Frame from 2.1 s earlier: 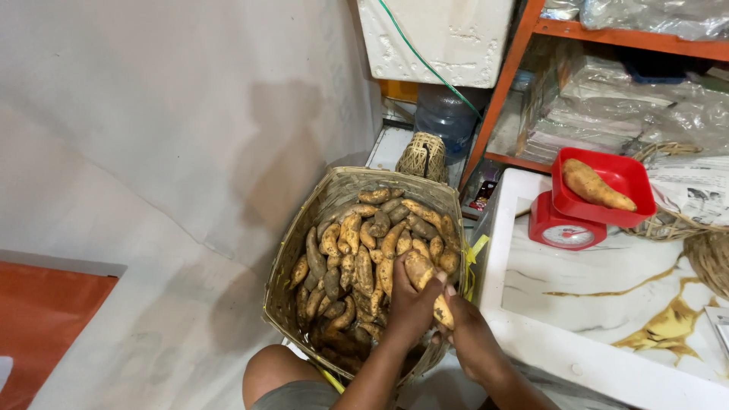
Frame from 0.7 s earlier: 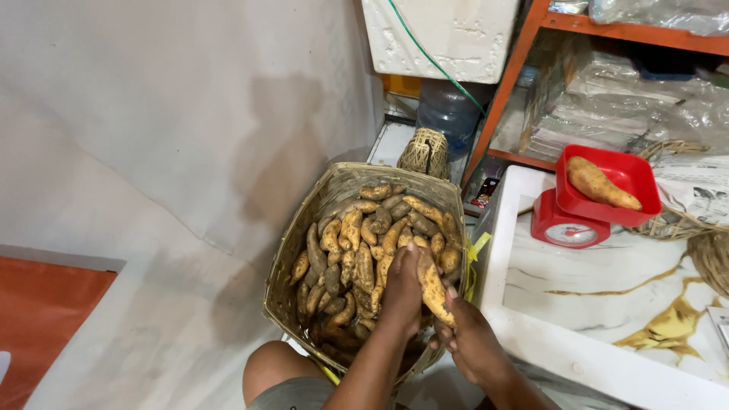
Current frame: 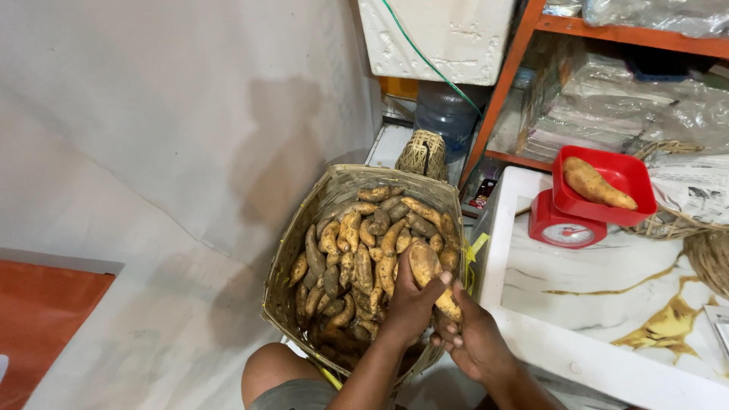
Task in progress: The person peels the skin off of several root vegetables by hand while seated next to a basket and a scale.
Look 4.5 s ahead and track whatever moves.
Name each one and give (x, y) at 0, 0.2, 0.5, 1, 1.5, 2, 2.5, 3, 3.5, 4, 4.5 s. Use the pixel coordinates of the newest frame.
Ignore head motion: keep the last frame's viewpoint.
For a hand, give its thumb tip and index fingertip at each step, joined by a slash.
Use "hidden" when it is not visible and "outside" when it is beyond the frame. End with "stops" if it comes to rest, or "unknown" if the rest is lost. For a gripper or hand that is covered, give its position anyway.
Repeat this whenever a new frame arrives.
large yellow sweet potato with dirt patches: (434, 281) (431, 287) (434, 286) (428, 284) (433, 288) (434, 291) (430, 294) (427, 296) stops
left hand: (446, 272)/(420, 242) (413, 243)/(435, 256) (435, 268)/(433, 247) (436, 260)/(430, 255) (442, 259)/(434, 264) (441, 254)/(436, 265) (430, 251)/(434, 266) (434, 261)/(428, 270) (435, 257)/(430, 266) (446, 272)/(439, 266) (448, 275)/(442, 271)
right hand: (457, 283)/(434, 281) (450, 292)/(426, 288) (456, 283)/(428, 311) (448, 297)/(425, 311) (437, 308)/(431, 291) (443, 303)/(424, 292) (434, 308)/(425, 295) (436, 313)/(424, 293) (448, 306)/(425, 322) (454, 301)/(425, 324) (442, 310)/(423, 318)

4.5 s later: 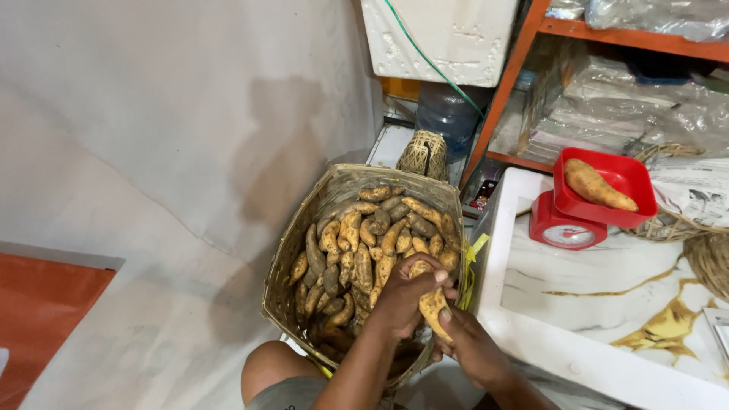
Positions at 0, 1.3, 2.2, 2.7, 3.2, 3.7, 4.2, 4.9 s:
large yellow sweet potato with dirt patches: (431, 300) (433, 292) (433, 293) (451, 287) (443, 290) (443, 298) (443, 303) (450, 294)
left hand: (447, 275)/(441, 271) (442, 263)/(437, 263) (445, 276)/(437, 265) (437, 304)/(438, 283) (438, 288)/(443, 294) (434, 290)/(444, 272) (427, 286)/(452, 300) (461, 313)/(455, 287)
right hand: (441, 311)/(422, 318) (441, 304)/(434, 322) (447, 298)/(428, 294) (465, 273)/(456, 271) (447, 267)/(440, 291) (442, 261)/(426, 282) (438, 268)/(428, 274) (460, 253)/(443, 274)

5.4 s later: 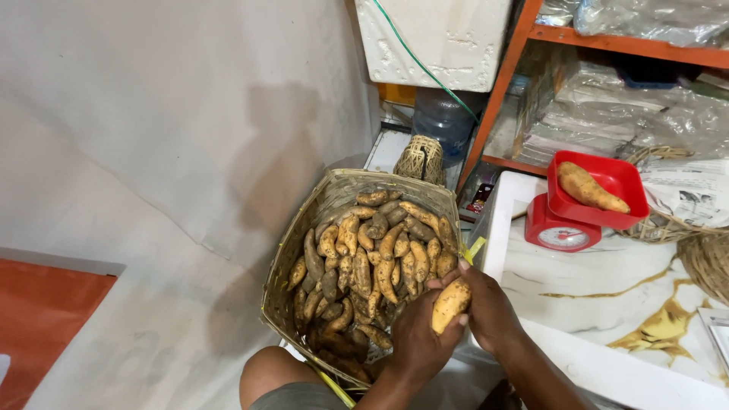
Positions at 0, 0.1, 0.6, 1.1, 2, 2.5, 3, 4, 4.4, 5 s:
large yellow sweet potato with dirt patches: (452, 302) (447, 293) (429, 293) (433, 301) (418, 284) (432, 295) (419, 290) (420, 293) (423, 295) (430, 300)
left hand: (463, 315)/(448, 296) (440, 297)/(449, 287) (442, 282)/(422, 264) (448, 286)/(443, 276) (414, 251)/(412, 259) (446, 270)/(437, 274) (422, 254)/(412, 261) (423, 256)/(416, 264) (426, 262)/(419, 268) (442, 284)/(429, 273)
right hand: (461, 262)/(446, 282) (442, 282)/(433, 285) (440, 335)/(438, 326) (428, 353)/(429, 338) (428, 319)/(441, 300) (424, 341)/(422, 327) (417, 329)/(415, 318) (419, 326)/(420, 337) (415, 329)/(414, 297) (434, 336)/(428, 322)

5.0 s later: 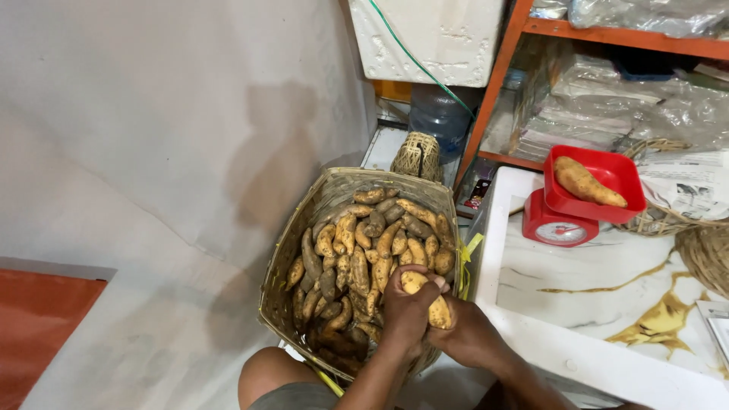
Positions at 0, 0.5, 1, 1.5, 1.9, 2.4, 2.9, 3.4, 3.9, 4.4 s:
large yellow sweet potato with dirt patches: (428, 298) (431, 297) (426, 298) (425, 300) (577, 213) (617, 173) (604, 178) stops
left hand: (440, 282)/(427, 272) (446, 279)/(434, 273) (443, 289)/(444, 279) (425, 269)/(418, 264) (347, 282)/(348, 280) (394, 341)/(388, 343) (395, 342)/(391, 343) (391, 339)/(392, 342) (396, 333)/(399, 335) (396, 296)/(398, 293)
right hand: (432, 334)/(427, 320) (434, 334)/(433, 329) (428, 342)/(413, 320) (430, 333)/(440, 313) (571, 240)/(592, 231) (619, 186)/(646, 191) (618, 182)/(616, 194) (623, 183)/(643, 178) (480, 313)/(486, 301) (475, 321)/(477, 311)

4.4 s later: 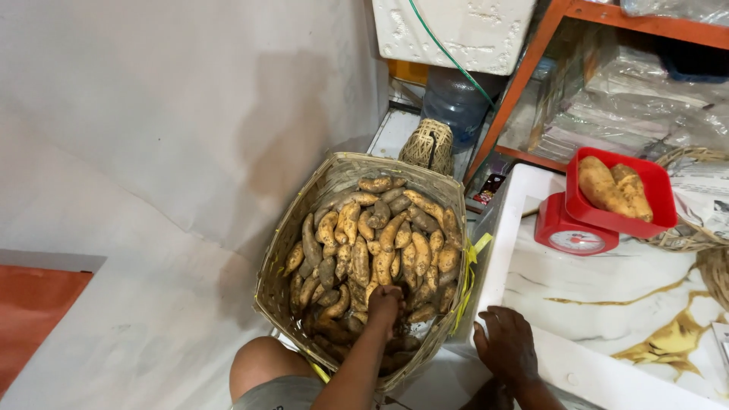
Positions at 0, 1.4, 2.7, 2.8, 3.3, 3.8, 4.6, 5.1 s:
curved tapered yellow sweet potato: (421, 253) (419, 262) (417, 302) (410, 302) (419, 296) (419, 303) (422, 310) (413, 298)
left hand: (397, 293)/(400, 290) (422, 285)/(417, 266) (405, 296)/(420, 319) (397, 294)/(417, 312) (412, 300)/(420, 303) (399, 296)/(417, 291) (415, 305)/(420, 305) (395, 291)/(417, 279)
right hand: (477, 325)/(480, 315) (479, 318)/(483, 309) (426, 254)/(399, 283) (416, 272)/(400, 269) (405, 286)/(432, 261) (403, 291)/(409, 277) (419, 263)/(420, 267) (402, 283)/(412, 265)

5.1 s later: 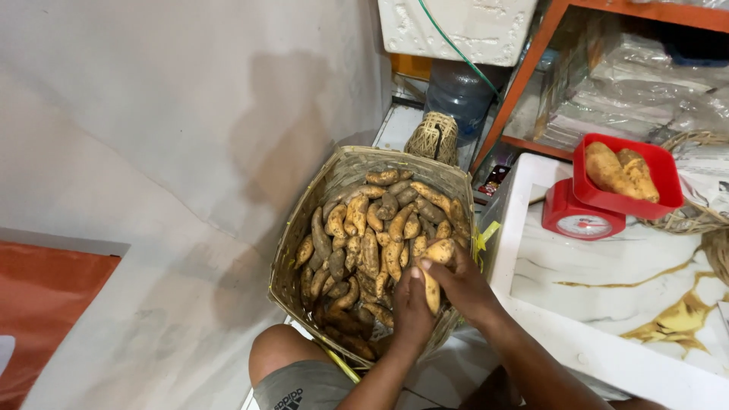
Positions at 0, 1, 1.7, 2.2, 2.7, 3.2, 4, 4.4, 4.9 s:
curved tapered yellow sweet potato: (433, 273) (435, 280) (435, 283) (432, 282) (434, 289) (432, 289) (429, 289) (432, 289) (436, 287)
left hand: (415, 268)/(434, 258) (415, 272)/(424, 261) (426, 284)/(434, 266) (412, 276)/(430, 262) (416, 275)/(441, 282) (412, 270)/(444, 275) (406, 268)/(442, 274) (411, 268)/(448, 279) (423, 273)/(443, 283)
right hand: (422, 259)/(430, 244) (421, 267)/(449, 243) (433, 248)/(426, 251) (422, 263)/(449, 245) (420, 279)/(425, 257) (420, 269)/(425, 267) (421, 272)/(449, 248) (425, 263)/(428, 258) (432, 249)/(434, 257)

